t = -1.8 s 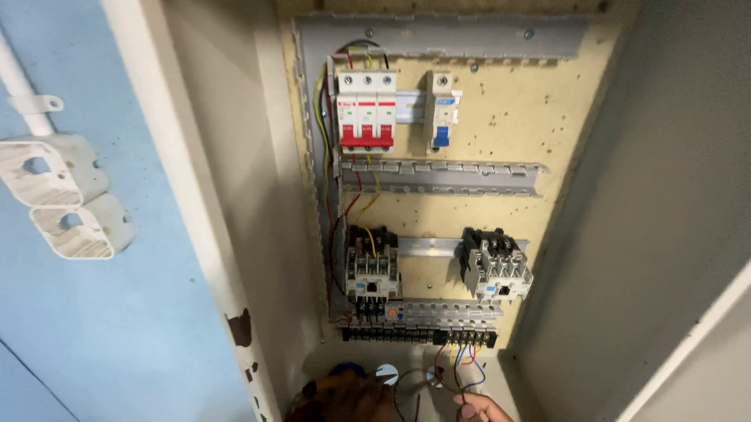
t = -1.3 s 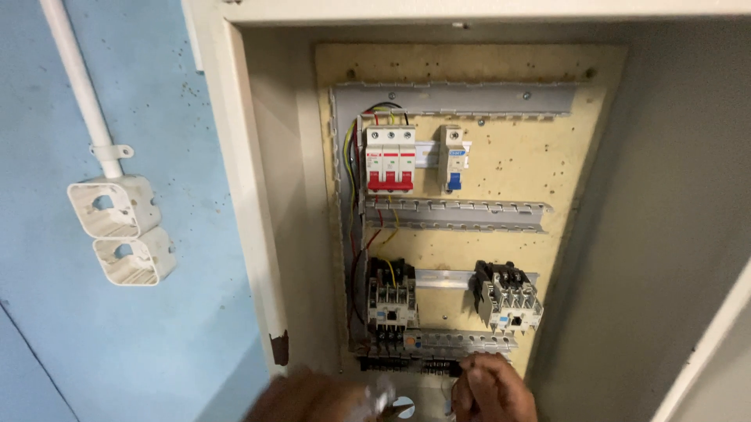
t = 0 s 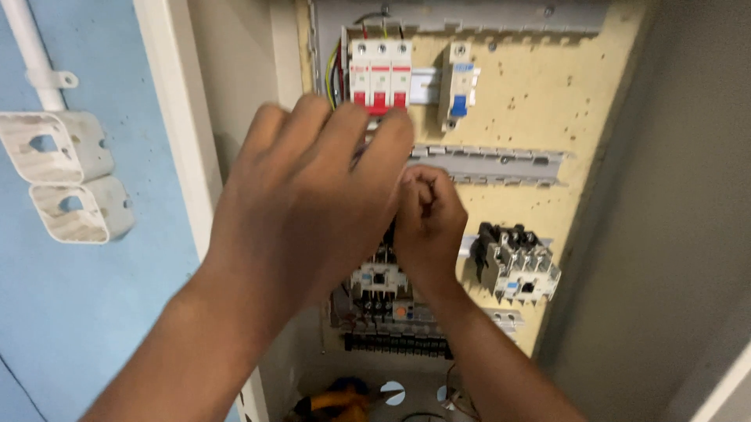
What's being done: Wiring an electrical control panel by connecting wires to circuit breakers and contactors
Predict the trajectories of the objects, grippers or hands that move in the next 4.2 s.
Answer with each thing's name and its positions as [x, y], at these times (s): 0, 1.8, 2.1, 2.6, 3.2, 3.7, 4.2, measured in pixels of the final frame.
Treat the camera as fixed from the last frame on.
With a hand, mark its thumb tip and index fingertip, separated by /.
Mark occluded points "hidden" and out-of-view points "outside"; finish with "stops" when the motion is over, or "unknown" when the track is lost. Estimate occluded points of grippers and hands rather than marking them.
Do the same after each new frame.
black wire: hidden [411, 207] [411, 212] [412, 211] [417, 207] [381, 251] hidden
right hand: [410, 176]/[399, 185] [413, 213]/[407, 227] [413, 216]/[406, 232] [412, 220]/[408, 225] [408, 203]/[400, 212] [408, 181]/[404, 213] [401, 174]/[395, 198]

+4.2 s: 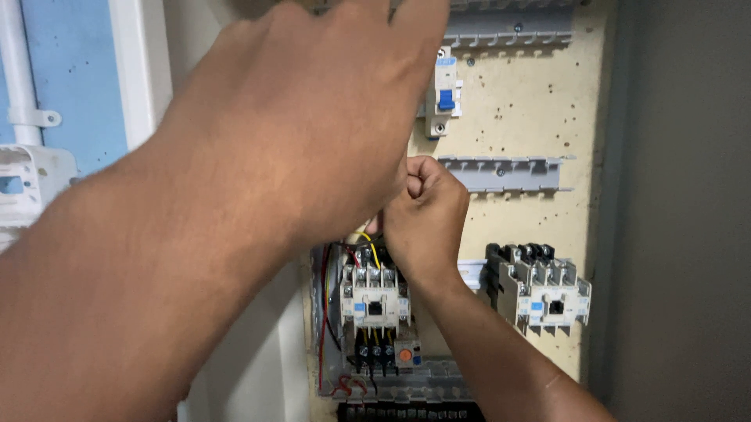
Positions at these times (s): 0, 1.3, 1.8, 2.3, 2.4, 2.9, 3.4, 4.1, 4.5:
clear-handled tester screwdriver: hidden hidden hidden [363, 109] [364, 109] [365, 118] [365, 160] [345, 93] [376, 161]
left hand: [330, 119]/[408, 28] [349, 70]/[346, 107] unknown
right hand: [388, 163]/[383, 189] [389, 173]/[391, 190] [386, 186]/[389, 203] [375, 178]/[377, 204] [382, 181]/[370, 200] [392, 199]/[370, 198] [403, 172]/[412, 210] [378, 207]/[384, 203] [393, 211]/[390, 201]

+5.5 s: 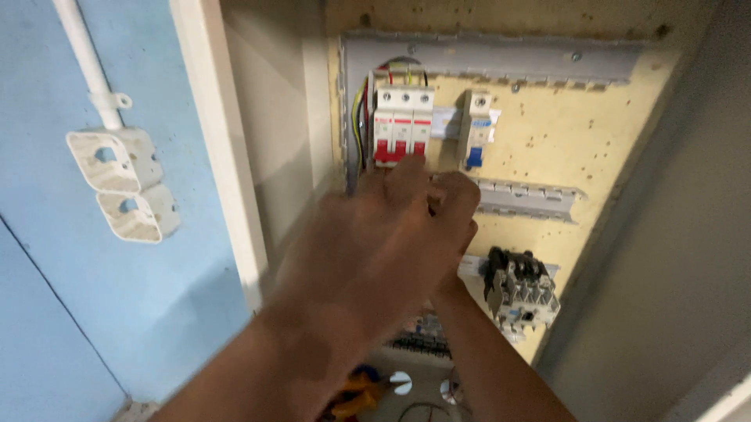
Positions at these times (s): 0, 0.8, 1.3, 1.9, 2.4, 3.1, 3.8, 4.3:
left hand: [469, 248]/[432, 199] [424, 226]/[430, 224] [403, 241]/[435, 223] [433, 225]/[443, 217] [392, 219]/[415, 210] [388, 220]/[404, 171] [392, 246]/[417, 222] [399, 233]/[396, 254]
right hand: [443, 212]/[423, 191] [419, 209]/[417, 199] [414, 235]/[418, 231] [442, 244]/[448, 229] [406, 205]/[406, 200] [402, 203]/[408, 199] [399, 208]/[407, 192] [402, 204]/[408, 189]

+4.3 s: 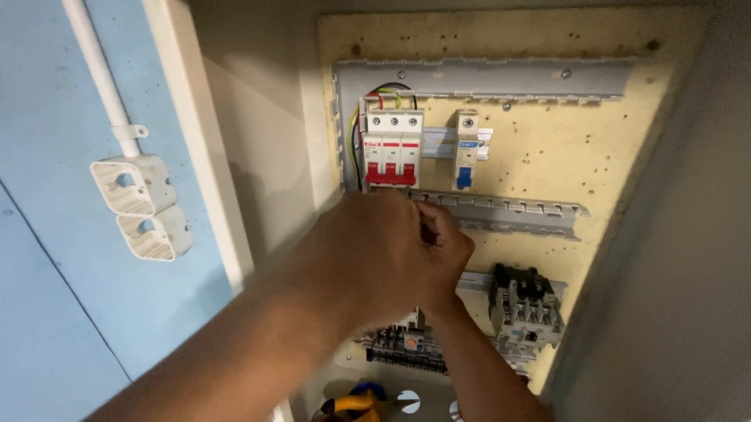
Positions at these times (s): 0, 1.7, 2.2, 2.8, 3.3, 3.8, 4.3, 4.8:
black wire: hidden hidden hidden hidden [414, 198] [415, 240] [407, 256] [405, 226]
clear-handled tester screwdriver: hidden hidden hidden hidden [399, 210] [299, 284] [384, 279] [397, 265]
left hand: [397, 252]/[394, 273] [403, 237]/[399, 251] [384, 261]/[395, 248] [407, 238]/[406, 242] [322, 292]/[359, 276] [278, 347]/[287, 272] [397, 305]/[389, 275] [409, 290]/[403, 269]
right hand: [405, 220]/[411, 205] [405, 214]/[409, 195] [404, 218]/[410, 197] [395, 215]/[400, 196] [408, 213]/[412, 197] [411, 263]/[410, 251] [410, 343]/[391, 327] [409, 354]/[399, 331]

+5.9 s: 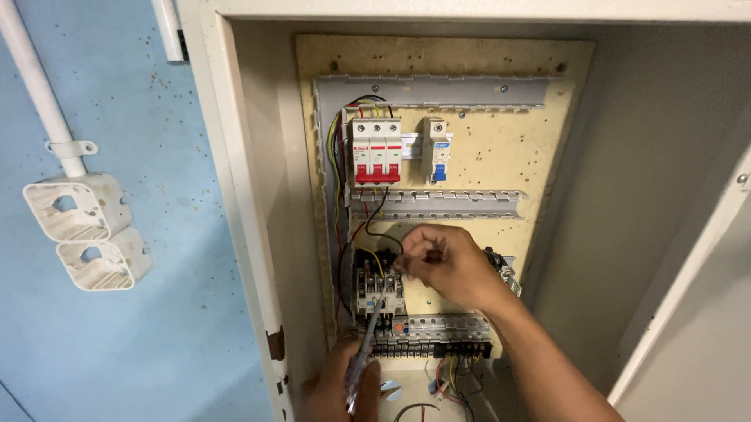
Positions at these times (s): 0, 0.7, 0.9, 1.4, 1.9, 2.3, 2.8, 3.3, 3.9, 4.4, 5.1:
clear-handled tester screwdriver: [363, 352] [380, 325] [383, 324] [381, 327] [385, 337] [384, 338] [386, 327] [388, 324] [390, 312] [389, 321] [387, 326]
left hand: [375, 359]/[370, 353] [388, 375]/[382, 332] [393, 372]/[382, 335] [392, 372]/[383, 331] [397, 352]/[388, 345] [402, 350]/[385, 338] [394, 361]/[385, 330] [405, 349]/[387, 333] [402, 359]/[390, 323] [393, 350]/[394, 336] [416, 349]/[382, 346]

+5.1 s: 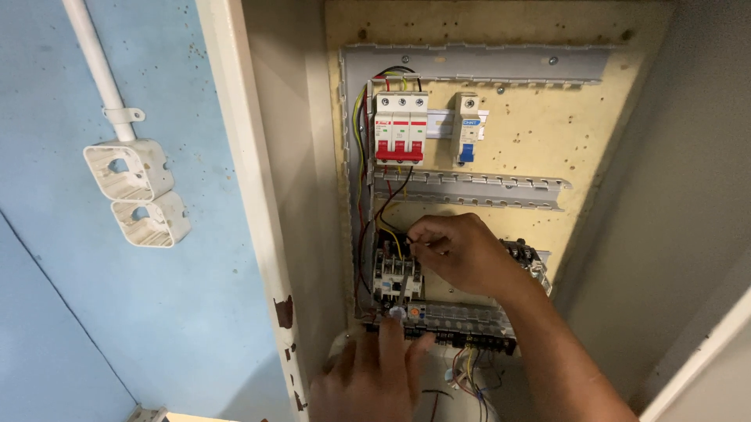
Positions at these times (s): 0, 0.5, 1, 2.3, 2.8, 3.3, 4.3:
black wire: [383, 211] [382, 212] [377, 213] [379, 215] [384, 217] [389, 217] [397, 222]
clear-handled tester screwdriver: [399, 308] [400, 308] [398, 312] [394, 319] [397, 320] [400, 310] [328, 268]
left hand: [427, 336]/[392, 328] [420, 336]/[398, 323] [412, 340]/[394, 328] [404, 375]/[390, 336] [418, 371]/[398, 334] [408, 373]/[393, 319] [379, 297]/[393, 305]
right hand: [412, 249]/[413, 249] [408, 248]/[409, 254] [406, 248]/[404, 254] [407, 260]/[401, 255] [412, 264]/[410, 253] [417, 254]/[418, 250] [409, 277]/[407, 280]

